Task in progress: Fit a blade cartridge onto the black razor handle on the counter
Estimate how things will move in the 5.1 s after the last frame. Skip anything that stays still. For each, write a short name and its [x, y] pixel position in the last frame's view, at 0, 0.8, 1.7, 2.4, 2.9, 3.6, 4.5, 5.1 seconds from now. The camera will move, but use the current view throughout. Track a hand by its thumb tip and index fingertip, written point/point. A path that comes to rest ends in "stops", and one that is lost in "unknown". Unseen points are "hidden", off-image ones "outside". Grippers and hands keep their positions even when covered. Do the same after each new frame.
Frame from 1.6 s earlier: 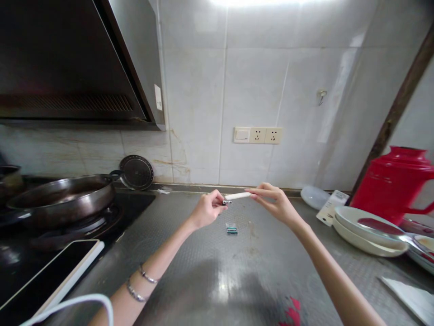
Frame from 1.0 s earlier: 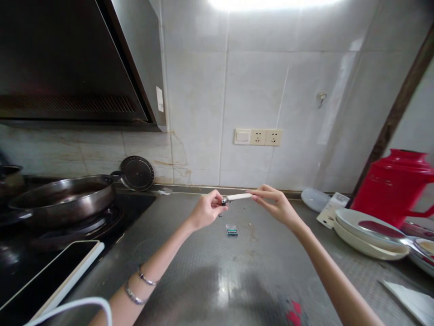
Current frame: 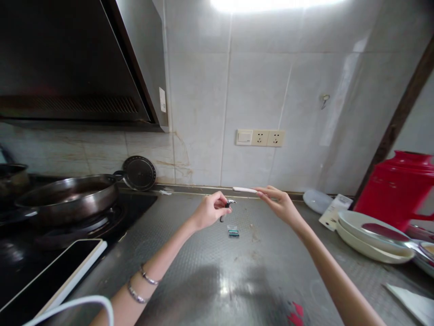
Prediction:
black and silver razor handle: [226, 208] [223, 212] [219, 212] [217, 213] [218, 217] [217, 216] [219, 220] [218, 219]
white toothbrush: [256, 191] [263, 194] [246, 230] [237, 220] [237, 217] [232, 228] [236, 226] [237, 233]
left hand: [232, 212]/[226, 207] [231, 213]/[225, 207] [227, 212]/[223, 210] [226, 211]/[223, 212] [227, 212]/[223, 213] [226, 211]/[223, 211] [228, 215]/[225, 217] [227, 214]/[225, 215]
right hand: [260, 194]/[253, 190] [260, 196]/[255, 190] [244, 215]/[237, 212] [235, 215]/[231, 204] [232, 213]/[231, 202] [229, 215]/[230, 202] [232, 215]/[232, 202] [233, 217]/[231, 205]

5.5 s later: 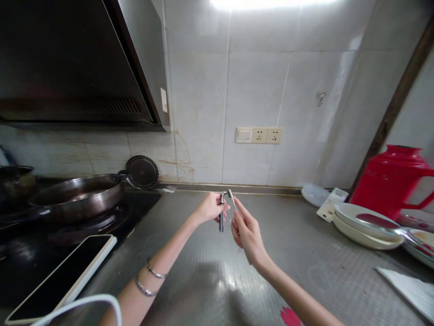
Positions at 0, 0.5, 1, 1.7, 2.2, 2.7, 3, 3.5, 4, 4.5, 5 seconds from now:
white toothbrush: [238, 221] [239, 213] [235, 217] [254, 191] [249, 207] [246, 208] [255, 202] [248, 210] [253, 200] [256, 201] [249, 199]
left hand: [230, 206]/[228, 208] [230, 207]/[227, 208] [229, 209]/[227, 210] [228, 201]/[222, 199] [231, 206]/[227, 204] [229, 212]/[228, 209] [231, 212]/[229, 208] [231, 213]/[230, 210] [232, 215]/[230, 211] [234, 210]/[233, 208] [235, 210]/[238, 208]
right hand: [235, 211]/[234, 198] [235, 214]/[236, 197] [234, 216]/[233, 201] [250, 186]/[244, 177] [249, 211]/[252, 216] [246, 209]/[248, 214] [250, 205]/[254, 210] [247, 211]/[251, 215] [248, 203]/[253, 209] [252, 200]/[255, 207] [245, 200]/[250, 207]

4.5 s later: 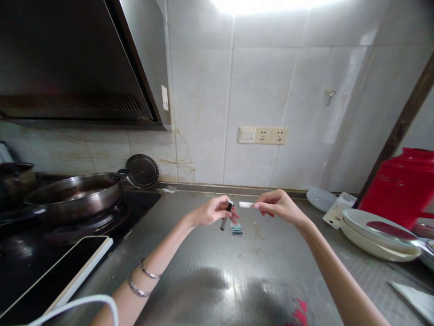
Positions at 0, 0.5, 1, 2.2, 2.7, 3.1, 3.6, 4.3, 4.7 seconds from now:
black and silver razor handle: [227, 216] [227, 220] [226, 216] [226, 218] [225, 217] [226, 219] [224, 213] [224, 200] [225, 205]
white toothbrush: [258, 206] [251, 203] [254, 202] [252, 203] [254, 200] [253, 202] [255, 199] [250, 202] [247, 216]
left hand: [235, 215]/[234, 212] [235, 215]/[239, 212] [233, 211]/[236, 209] [233, 214]/[236, 211] [233, 214]/[235, 212] [234, 215]/[236, 213] [232, 211]/[233, 206] [227, 203]/[226, 202] [226, 206]/[230, 206]
right hand: [254, 205]/[258, 212] [247, 204]/[252, 212] [249, 202]/[254, 211] [246, 202]/[252, 211] [250, 201]/[254, 210] [249, 202]/[253, 210] [251, 199]/[258, 210] [250, 202]/[244, 209] [246, 214]/[253, 229]

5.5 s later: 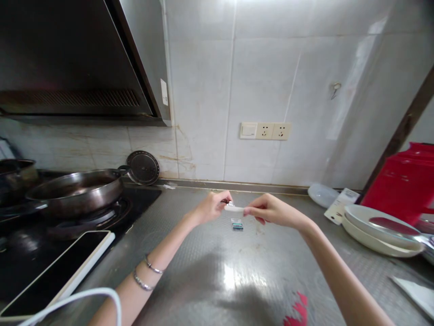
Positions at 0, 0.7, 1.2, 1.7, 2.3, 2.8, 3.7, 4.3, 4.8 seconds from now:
black and silver razor handle: [226, 202] [223, 205] [222, 205] [223, 207] [223, 210] [224, 211] [222, 211] [222, 208] [220, 206]
white toothbrush: [247, 211] [251, 205] [234, 212] [234, 215] [233, 224] [234, 225] [230, 234] [233, 225] [232, 231]
left hand: [226, 205]/[232, 206] [229, 201]/[227, 197] [230, 199]/[227, 196] [227, 203]/[227, 199] [228, 207]/[230, 202] [229, 208]/[231, 204] [229, 206]/[230, 202] [228, 204]/[227, 200] [227, 203]/[225, 198]
right hand: [245, 212]/[254, 225] [251, 208]/[248, 215] [233, 198]/[228, 202] [231, 207]/[230, 216] [231, 209]/[229, 220] [233, 212]/[230, 223] [230, 216]/[225, 222] [230, 213]/[227, 220] [230, 213]/[226, 219]

